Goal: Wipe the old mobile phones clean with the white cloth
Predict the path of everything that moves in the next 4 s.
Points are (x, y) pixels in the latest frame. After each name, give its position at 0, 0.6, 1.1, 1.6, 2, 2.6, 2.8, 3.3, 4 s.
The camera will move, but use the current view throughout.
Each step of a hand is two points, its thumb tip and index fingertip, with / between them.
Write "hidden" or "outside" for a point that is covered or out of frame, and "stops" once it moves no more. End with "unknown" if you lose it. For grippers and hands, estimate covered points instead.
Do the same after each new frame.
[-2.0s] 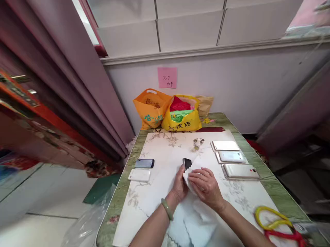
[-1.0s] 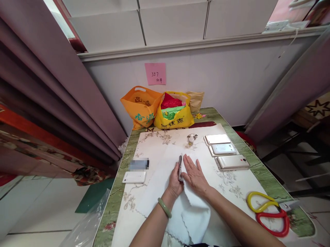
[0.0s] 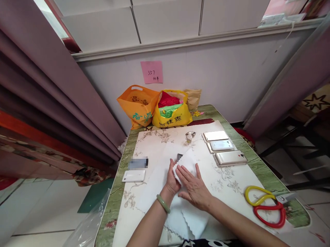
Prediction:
right hand: (178, 192)/(177, 171) (179, 194)/(178, 171) (185, 189)/(185, 168) (180, 175)/(180, 158) (179, 195)/(176, 173) (181, 198)/(180, 176) (181, 192)/(179, 172) (181, 188)/(184, 169) (179, 175)/(179, 158)

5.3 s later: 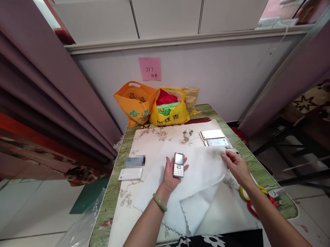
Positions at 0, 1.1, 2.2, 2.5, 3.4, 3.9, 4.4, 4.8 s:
white cleaning cloth: (192, 189) (182, 200) (181, 203) (184, 201) (183, 202) stops
right hand: (222, 156)/(220, 154) (173, 178)/(171, 162) (179, 189)/(177, 168) (176, 168)/(175, 154) (179, 170)/(179, 155) (174, 179)/(172, 162) (176, 194)/(175, 171) (175, 191)/(172, 169)

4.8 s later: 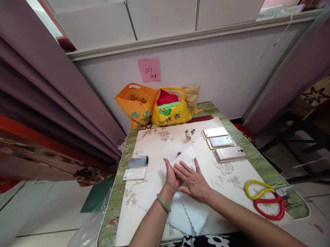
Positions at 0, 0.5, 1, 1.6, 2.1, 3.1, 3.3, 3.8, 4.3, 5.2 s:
silver keypad mobile phone: (179, 162) (179, 169) (180, 166) (179, 165) (178, 165) (178, 165) (178, 165) (180, 165) (180, 165) (180, 172)
left hand: (168, 159)/(184, 159) (167, 158)/(182, 157) (175, 158)/(184, 156) (173, 157)/(181, 153) (170, 157)/(181, 155) (174, 157)/(183, 156) (170, 157)/(182, 156) (176, 159)/(180, 155) (175, 159)/(183, 157) unknown
right hand: (177, 191)/(174, 169) (176, 179)/(174, 162) (180, 178)/(183, 160) (182, 197)/(185, 175) (178, 197)/(180, 174) (179, 173)/(181, 157) (181, 195)/(180, 172) (182, 174)/(182, 159) (191, 170)/(191, 166) (189, 169)/(187, 168)

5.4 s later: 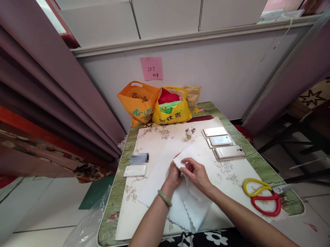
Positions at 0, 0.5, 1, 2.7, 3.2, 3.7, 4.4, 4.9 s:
silver keypad mobile phone: (180, 170) (181, 168) (182, 166) (187, 162) (186, 161) (179, 160) (185, 161) (188, 170)
left hand: (182, 159)/(184, 155) (181, 159)/(183, 155) (183, 160)/(183, 153) (184, 160)/(183, 159) (184, 162)/(183, 156) (176, 157)/(176, 153) (186, 160)/(186, 154) (190, 163)/(190, 157)
right hand: (182, 167)/(183, 164) (180, 170)/(183, 170) (185, 153)/(188, 153) (197, 156)/(190, 150) (199, 155)/(194, 154) (193, 164)/(191, 162) (187, 167)/(189, 166) (196, 159)/(196, 157)

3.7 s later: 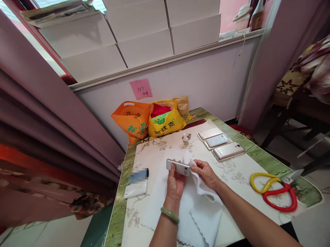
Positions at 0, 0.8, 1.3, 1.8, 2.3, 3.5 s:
silver keypad mobile phone: (178, 167) (184, 167) (189, 177) (187, 177) (188, 177) (185, 170)
left hand: (174, 165)/(174, 162) (185, 166)/(185, 160) (189, 168)/(189, 162) (186, 168)/(187, 165) (188, 168)/(189, 167) (184, 167)/(182, 163)
right hand: (192, 168)/(191, 167) (186, 173)/(189, 172) (194, 162)/(195, 161) (193, 165)/(188, 160) (193, 167)/(190, 161) unknown

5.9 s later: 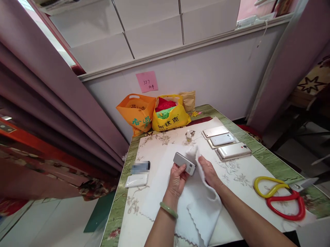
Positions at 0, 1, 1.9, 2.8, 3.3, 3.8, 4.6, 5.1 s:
silver keypad mobile phone: (184, 163) (192, 173) (194, 166) (195, 162) (188, 148) (182, 163) (197, 162) (191, 152)
white cleaning cloth: (196, 199) (196, 198) (198, 204) (201, 199) (198, 189) (196, 198) (199, 199) (200, 197)
left hand: (186, 164)/(183, 157) (196, 169)/(196, 173) (196, 168)/(195, 173) (194, 162)/(197, 170) (185, 150)/(189, 156) (185, 155)/(183, 161) (196, 163)/(196, 172) (185, 154)/(189, 159)
right hand: (201, 158)/(194, 156) (197, 158)/(198, 163) (201, 158)/(199, 165) (198, 151)/(196, 160) (194, 156)/(196, 164) (192, 164)/(196, 169) (202, 150)/(200, 157) (195, 157)/(197, 167)

